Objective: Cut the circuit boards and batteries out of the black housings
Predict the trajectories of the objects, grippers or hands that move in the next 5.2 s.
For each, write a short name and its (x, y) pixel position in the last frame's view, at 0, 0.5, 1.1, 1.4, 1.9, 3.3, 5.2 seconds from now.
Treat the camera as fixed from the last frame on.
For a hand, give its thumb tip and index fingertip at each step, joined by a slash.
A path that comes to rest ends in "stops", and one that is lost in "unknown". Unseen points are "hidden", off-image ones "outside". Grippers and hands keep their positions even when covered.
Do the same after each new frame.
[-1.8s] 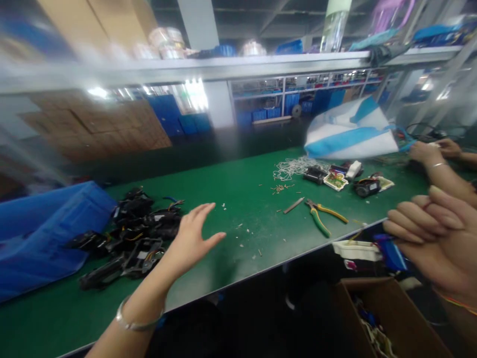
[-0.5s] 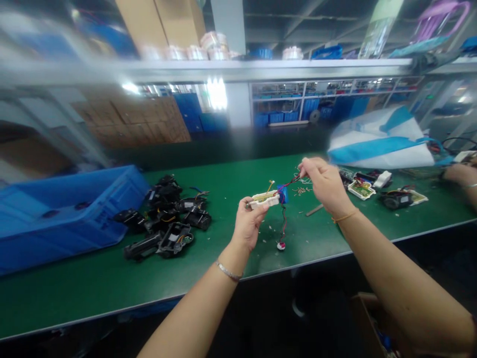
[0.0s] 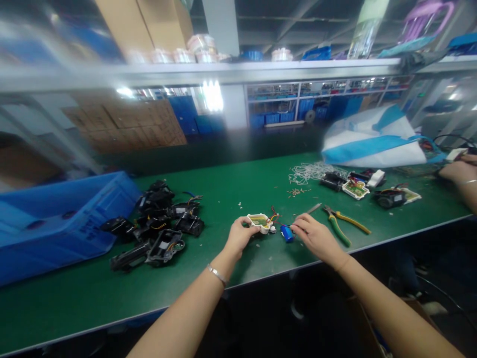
white circuit board with wired blue battery: (260, 222) (260, 225) (259, 227) (247, 224) (239, 224) (242, 226) (244, 220)
slim metal knife: (313, 209) (297, 226) (270, 255) (269, 230) (270, 243) (249, 236) (309, 201)
left hand: (261, 228)/(254, 222) (269, 234)/(250, 213) (266, 236)/(258, 224) (253, 233)/(242, 224) (244, 232)/(234, 228) (244, 233)/(235, 227) (250, 228)/(240, 224)
right hand: (294, 225)/(291, 228) (305, 210)/(310, 211) (279, 256)/(274, 255) (272, 233)/(267, 226) (274, 249)/(269, 249) (251, 236)/(249, 244) (299, 212)/(304, 199)

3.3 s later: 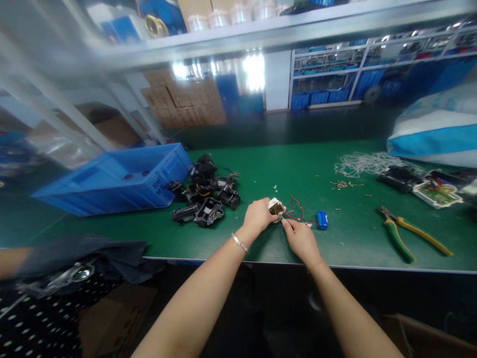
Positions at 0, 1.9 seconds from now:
slim metal knife: (284, 221) (364, 197)
right hand: (285, 221)/(282, 229) (345, 207)/(355, 194)

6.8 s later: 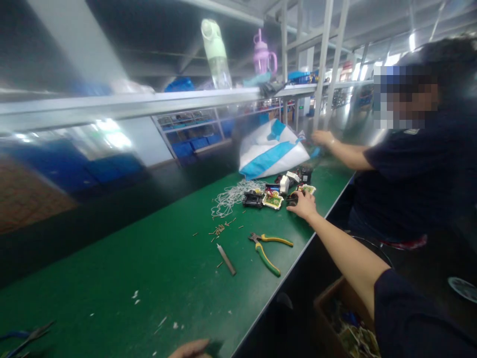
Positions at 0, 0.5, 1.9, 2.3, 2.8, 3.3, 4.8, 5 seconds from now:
black plastic housing with battery: (295, 198) (306, 170) (158, 356) outside stops
white-framed green circuit board: (308, 190) (299, 184) hidden outside outside outside outside outside
green and yellow cutting pliers: (264, 246) (264, 246) (264, 246) (263, 249) (261, 263) outside outside outside
right hand: (288, 206)/(295, 193) (296, 167)/(301, 165) (203, 342)/(175, 300) (248, 274)/(249, 242) (253, 275)/(255, 261) outside outside outside

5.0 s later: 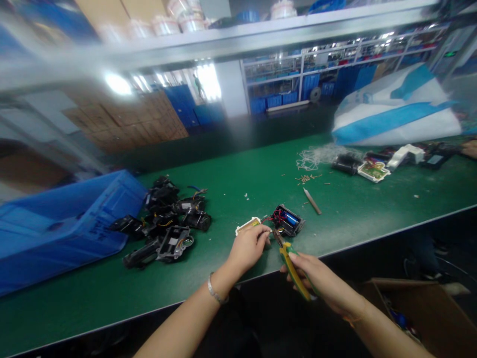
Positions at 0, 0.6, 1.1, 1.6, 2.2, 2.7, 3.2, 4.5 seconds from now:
black plastic housing with battery: (287, 221) (287, 221) (287, 221) (287, 221) (287, 221) (297, 216) (291, 216) (291, 216)
green and yellow cutting pliers: (290, 259) (290, 258) (292, 255) (317, 232) (351, 211) stops
left hand: (269, 232)/(273, 235) (269, 233)/(274, 234) (269, 233)/(275, 233) (272, 242)/(275, 231) (264, 247)/(259, 219) (255, 252)/(251, 222) (267, 240)/(250, 217) (257, 231)/(247, 227)
right hand: (291, 252)/(284, 265) (289, 253)/(285, 262) (287, 261)/(288, 271) (310, 240)/(307, 230) (306, 222)/(306, 203) (295, 225)/(298, 202) (309, 197)/(317, 193) unknown

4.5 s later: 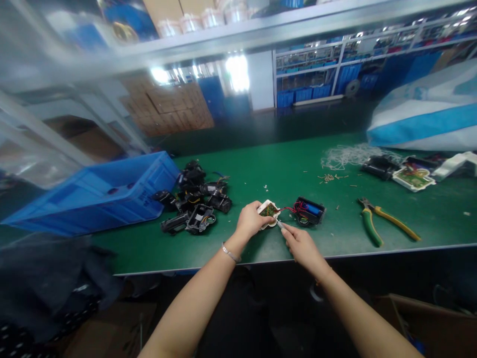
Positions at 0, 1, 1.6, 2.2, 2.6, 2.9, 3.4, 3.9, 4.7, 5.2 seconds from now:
black plastic housing with battery: (309, 211) (309, 211) (309, 211) (309, 211) (309, 211) (304, 210) (309, 213) (306, 211) (319, 199) (310, 195)
white-framed green circuit board: (268, 212) (269, 212) (272, 212) (270, 208) (273, 214) (279, 217) (273, 212) (269, 224) (258, 234) (284, 245)
slim metal knife: hidden (283, 226) (284, 225) (282, 226) (341, 201) (360, 206) stops
left hand: (273, 220)/(265, 215) (274, 220)/(265, 215) (275, 220)/(267, 215) (273, 216)/(266, 211) (270, 215)/(276, 212) (277, 222)/(284, 217) (273, 217)/(276, 205) (272, 215)/(270, 212) (271, 213)/(271, 200) (312, 205)/(303, 214)

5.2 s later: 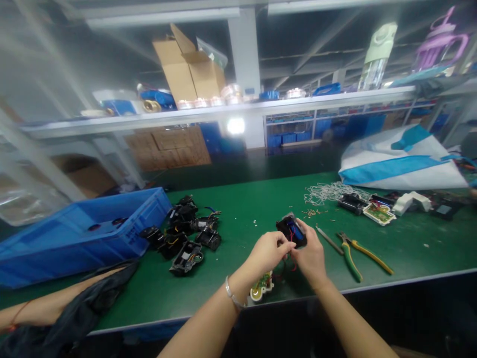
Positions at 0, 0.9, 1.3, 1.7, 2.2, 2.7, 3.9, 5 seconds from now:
black plastic housing with battery: (292, 231) (266, 231) (271, 233) (276, 234) (273, 240) (275, 246) (265, 227) (270, 231)
white-framed green circuit board: (262, 286) (262, 286) (262, 286) (262, 286) (262, 286) (285, 276) (287, 279) (287, 279)
left hand: (293, 240)/(287, 250) (278, 261)/(273, 218) (285, 263)/(278, 223) (285, 250)/(279, 226) (280, 237)/(279, 230) (282, 241)/(283, 236) (276, 233)/(270, 220) (279, 224)/(277, 225)
right hand: (291, 241)/(300, 220) (278, 245)/(275, 237) (282, 246)/(281, 251) (292, 241)/(288, 243) (280, 250)/(279, 264) (306, 231)/(298, 238) (297, 245)/(307, 224) (289, 230)/(289, 253)

